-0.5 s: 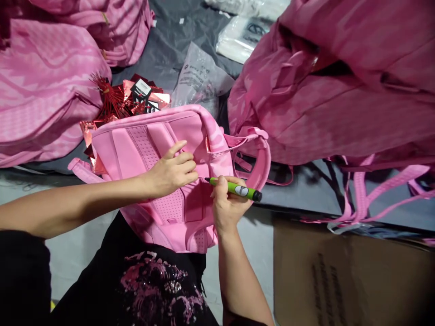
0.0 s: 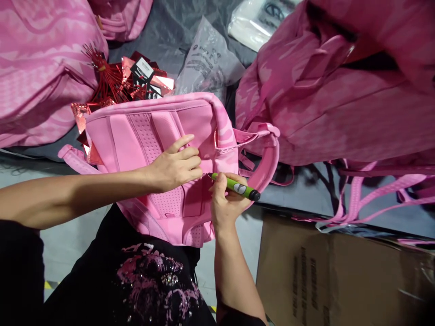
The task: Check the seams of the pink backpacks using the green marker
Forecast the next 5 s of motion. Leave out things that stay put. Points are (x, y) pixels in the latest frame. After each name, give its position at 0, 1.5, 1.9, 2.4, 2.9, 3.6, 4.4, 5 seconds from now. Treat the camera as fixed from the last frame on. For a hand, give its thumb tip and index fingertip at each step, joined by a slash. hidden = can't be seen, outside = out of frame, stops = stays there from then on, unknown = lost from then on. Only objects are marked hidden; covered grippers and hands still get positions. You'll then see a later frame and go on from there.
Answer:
pink backpack with padded mesh back: (167, 168) (151, 237) (167, 235) (171, 219) (167, 213) (170, 204) (173, 199) (174, 198)
green marker: (235, 187) (184, 208) (190, 230) (193, 205) (188, 204) (191, 183) (190, 175) (189, 177)
left hand: (194, 167)/(194, 171) (145, 198)/(152, 186) (166, 157)/(177, 126) (162, 163)/(191, 122) (168, 158)/(203, 133) (177, 158)/(211, 140) (176, 157)/(200, 125) (167, 151)/(195, 127)
right hand: (218, 173)/(220, 175) (170, 206)/(168, 188) (175, 211)/(168, 203) (178, 197)/(175, 190) (177, 200)/(168, 194) (181, 182)/(173, 176) (178, 177)/(173, 173) (179, 178)/(175, 175)

